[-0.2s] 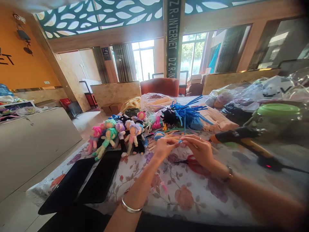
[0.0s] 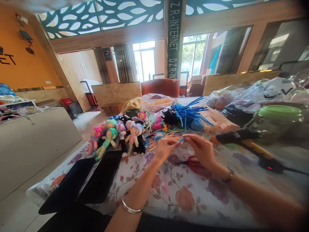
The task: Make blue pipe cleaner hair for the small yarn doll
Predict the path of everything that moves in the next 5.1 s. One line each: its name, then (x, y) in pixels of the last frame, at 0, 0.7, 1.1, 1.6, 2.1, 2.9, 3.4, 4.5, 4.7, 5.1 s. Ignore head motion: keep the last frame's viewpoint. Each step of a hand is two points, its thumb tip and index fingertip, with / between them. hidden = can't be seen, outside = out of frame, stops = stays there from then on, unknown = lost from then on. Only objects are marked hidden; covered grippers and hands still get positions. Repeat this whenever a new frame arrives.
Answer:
red-handled scissors: (193, 164) (193, 164) (193, 164) (193, 164) (193, 164) (193, 164) (193, 164) (194, 165) (194, 164) (187, 145)
short blue pipe cleaner: (181, 140) (179, 136) (180, 134) (182, 136) (183, 137) (182, 138) (182, 138) (166, 132) (167, 133) (170, 134)
left hand: (182, 143)/(182, 145) (177, 139)/(176, 140) (178, 136)/(177, 134) (181, 137)/(181, 136) (182, 138)/(183, 139) (182, 138)/(181, 139) (182, 137)/(182, 139) (168, 130)/(165, 130) (166, 131)/(164, 130) (169, 132)/(168, 130)
right hand: (187, 139)/(183, 138) (185, 139)/(184, 137) (186, 137)/(186, 135) (186, 138)/(187, 134) (186, 139)/(189, 135) (185, 138)/(184, 140) (184, 138)/(184, 140) (193, 162)/(199, 161) (196, 162)/(199, 161) (182, 143)/(185, 144)

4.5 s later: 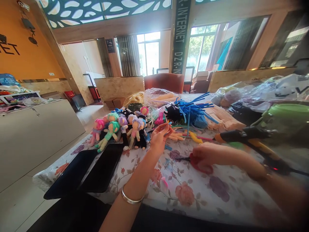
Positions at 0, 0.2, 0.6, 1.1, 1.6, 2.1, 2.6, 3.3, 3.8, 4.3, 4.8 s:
red-handled scissors: (196, 161) (195, 160) (189, 141) (190, 143) (190, 143) (190, 142) (190, 143) (189, 143) (189, 144) (188, 147) (184, 147)
short blue pipe cleaner: (168, 128) (169, 128) (172, 129) (177, 130) (177, 129) (178, 129) (177, 128) (177, 130) (177, 131) (175, 131) (173, 131)
left hand: (170, 125)/(168, 125) (169, 126)/(166, 125) (172, 127)/(170, 126) (179, 129)/(174, 128) (180, 128)/(175, 129) (181, 129)/(175, 129) (180, 128)/(175, 128) (178, 129)/(178, 131) (179, 130)/(179, 132) (177, 132)/(178, 135) (174, 133)/(176, 136)
right hand: (194, 158)/(200, 157) (197, 159)/(200, 157) (184, 138)/(187, 140) (181, 139)/(191, 143) (183, 139)/(192, 142) (182, 140)/(192, 143) (180, 139)/(190, 144) (180, 140)/(188, 146) (179, 141)/(187, 147) (179, 142)/(189, 157) (181, 150)/(189, 157)

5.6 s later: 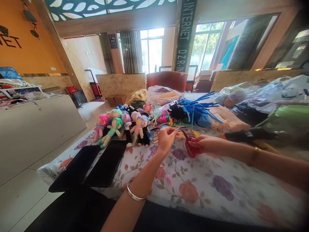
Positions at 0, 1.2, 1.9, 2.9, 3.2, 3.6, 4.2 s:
red-handled scissors: (191, 144) (205, 138) (206, 138) (206, 138) (205, 138) (204, 137) (202, 138)
short blue pipe cleaner: (179, 128) (192, 140) (190, 139) (191, 139) (190, 136) stops
left hand: (178, 130)/(179, 132) (194, 141)/(194, 144) (171, 134)/(166, 128) (170, 133)/(163, 124) (179, 128)/(176, 121) (188, 136)/(190, 136) (188, 134)/(189, 137)
right hand: (187, 144)/(189, 150) (195, 139)/(199, 139) (197, 137)/(201, 139) (197, 137)/(199, 138) (199, 135)/(200, 136) (198, 135)/(198, 137) (193, 139)/(196, 137)

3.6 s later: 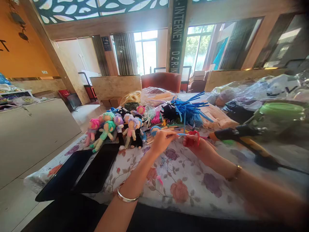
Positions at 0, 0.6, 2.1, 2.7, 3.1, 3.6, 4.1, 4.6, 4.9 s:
red-handled scissors: (193, 137) (191, 138) (184, 135) (184, 135) (184, 136) (186, 134) (186, 134) (185, 138) (183, 150)
short blue pipe cleaner: (181, 135) (180, 136) (173, 131) (173, 133) (173, 133) (172, 131) (170, 130) (160, 128) (155, 125)
left hand: (179, 136)/(180, 136) (179, 135)/(180, 137) (172, 130)/(173, 132) (174, 130)/(174, 133) (176, 133)/(174, 134) (176, 130)/(174, 131) (174, 128)/(175, 131) (169, 124)/(167, 126) (163, 121)/(161, 124)
right hand: (187, 135)/(188, 137) (182, 139)/(186, 137) (174, 136)/(180, 135) (175, 138)/(181, 134) (174, 138)/(180, 136) (176, 135)/(183, 134) (176, 135)/(182, 134) (176, 137)/(181, 139) (180, 150)/(180, 147)

